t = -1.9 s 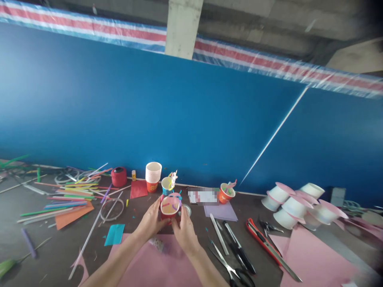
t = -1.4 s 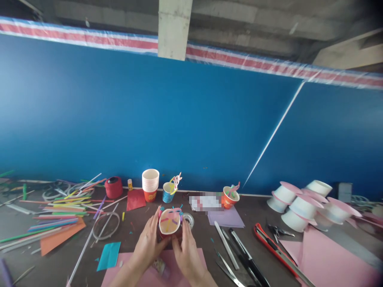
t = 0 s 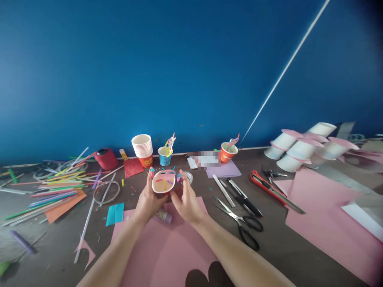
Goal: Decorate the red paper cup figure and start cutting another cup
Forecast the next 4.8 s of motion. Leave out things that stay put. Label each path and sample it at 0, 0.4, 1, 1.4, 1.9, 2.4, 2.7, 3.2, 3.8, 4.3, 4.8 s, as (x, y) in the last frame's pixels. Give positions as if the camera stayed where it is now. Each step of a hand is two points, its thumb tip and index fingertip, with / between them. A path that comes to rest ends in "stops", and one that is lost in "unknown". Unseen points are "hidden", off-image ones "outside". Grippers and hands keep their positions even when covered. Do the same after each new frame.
red paper cup figure with pink face and straw arms: (163, 185) (164, 183) (162, 187) (159, 185) (157, 198) (163, 198) (165, 197) (165, 196) (157, 187) (168, 185) (169, 189)
left hand: (168, 192)/(151, 169) (171, 195)/(164, 168) (170, 198)/(158, 165) (170, 196)/(150, 164) (145, 194)/(161, 174) (162, 210)/(163, 172) (168, 213)/(165, 173) (171, 207)/(163, 173) (168, 192)/(146, 171) (163, 192)/(151, 173) (156, 186)/(158, 180)
right hand: (173, 191)/(181, 170) (173, 191)/(177, 173) (165, 199)/(172, 177) (167, 198)/(169, 178) (176, 186)/(172, 180) (172, 186)/(171, 188) (175, 183)/(174, 186) (178, 181)/(178, 185) (174, 186)/(172, 182) (181, 178)/(179, 177) (182, 179)/(180, 177)

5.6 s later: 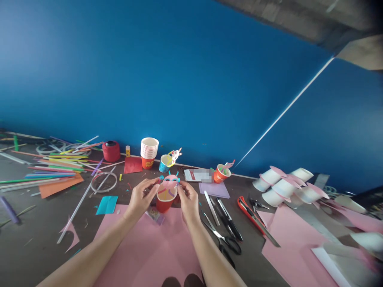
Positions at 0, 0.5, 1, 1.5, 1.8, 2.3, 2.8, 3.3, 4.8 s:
left hand: (158, 186)/(160, 180) (160, 187)/(159, 184) (159, 186)/(156, 184) (162, 189)/(159, 188) (164, 189)/(160, 191) (165, 189)/(161, 188) (163, 188)/(161, 183) (160, 185)/(161, 183) (167, 205)/(166, 178)
right hand: (179, 186)/(177, 183) (177, 187)/(175, 185) (176, 189)/(175, 186) (170, 190)/(168, 189) (171, 190)/(167, 186) (169, 191)/(167, 188) (172, 190)/(171, 189) (172, 189)/(171, 187) (173, 192)/(175, 190)

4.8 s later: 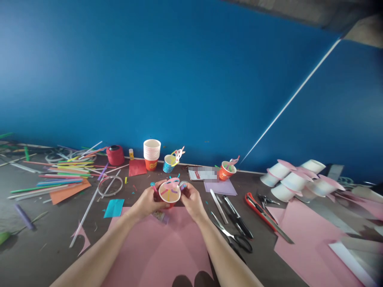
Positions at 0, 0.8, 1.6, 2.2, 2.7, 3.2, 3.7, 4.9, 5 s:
red paper cup figure with pink face and straw arms: (169, 194) (167, 198) (167, 198) (166, 198) (165, 200) (163, 202) (171, 195) (174, 201) (174, 201)
left hand: (172, 206)/(170, 179) (171, 211)/(170, 179) (174, 218)/(172, 181) (173, 212)/(169, 182) (170, 210)/(168, 185) (163, 204)/(170, 186) (168, 196)/(166, 174) (176, 215)/(175, 190) (176, 213)/(174, 191)
right hand: (178, 193)/(180, 190) (177, 192)/(181, 191) (177, 193)/(180, 192) (177, 192)/(180, 193) (177, 192)/(179, 193) (176, 196)/(178, 186) (172, 196)/(177, 181) (176, 210)/(174, 188) (176, 209)/(174, 188)

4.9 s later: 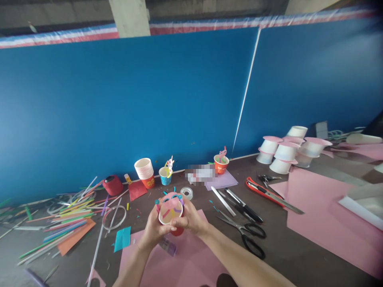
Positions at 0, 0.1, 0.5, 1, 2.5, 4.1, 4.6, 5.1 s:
red paper cup figure with pink face and straw arms: (171, 214) (172, 214) (172, 213) (171, 213) (146, 205) (137, 198) (141, 198) (171, 217)
purple glue stick: (168, 246) (168, 246) (168, 246) (168, 246) (168, 246) (155, 212) (167, 193) (167, 193)
left hand: (177, 226)/(172, 202) (177, 225)/(172, 203) (177, 226)/(170, 198) (173, 221)/(168, 196) (144, 203)/(134, 195) (127, 198)/(124, 193) (133, 197)/(129, 191) (175, 222)/(167, 198)
right hand: (172, 223)/(168, 201) (172, 221)/(168, 201) (171, 221)/(168, 201) (172, 213)/(173, 199) unknown

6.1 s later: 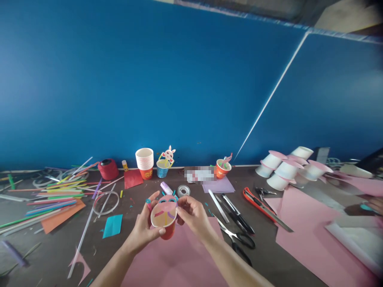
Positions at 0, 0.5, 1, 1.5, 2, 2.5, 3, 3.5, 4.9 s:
red paper cup figure with pink face and straw arms: (164, 218) (162, 217) (162, 219) (163, 222) (164, 229) (165, 224) (166, 226) (165, 224) (167, 221)
left hand: (165, 226)/(157, 193) (162, 214)/(149, 189) (155, 206)/(154, 194) (153, 205)/(155, 199) (155, 206)/(156, 202) (155, 208)/(155, 202) (157, 211)/(157, 206) (154, 211)/(156, 202) (160, 214)/(160, 201)

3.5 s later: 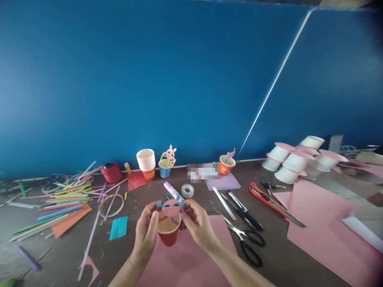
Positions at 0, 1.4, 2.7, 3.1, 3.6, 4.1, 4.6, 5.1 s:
red paper cup figure with pink face and straw arms: (169, 225) (171, 222) (171, 224) (172, 226) (171, 225) (173, 227) (178, 227) (173, 227)
white tape roll: (187, 191) (187, 191) (187, 191) (187, 191) (187, 191) (187, 191) (187, 192) (190, 180)
left hand: (157, 212)/(159, 203) (164, 214)/(163, 202) (165, 215)/(164, 206) (165, 215)/(165, 206) (164, 215)/(164, 206) (165, 217)/(164, 207) (168, 228)/(164, 212) (142, 209)/(149, 198)
right hand: (181, 211)/(180, 210) (182, 212)/(179, 207) (182, 210)/(175, 207) (182, 211)/(175, 211) (183, 209)/(177, 208) (190, 209)/(182, 203) (191, 199)/(187, 192) (197, 175)/(189, 175)

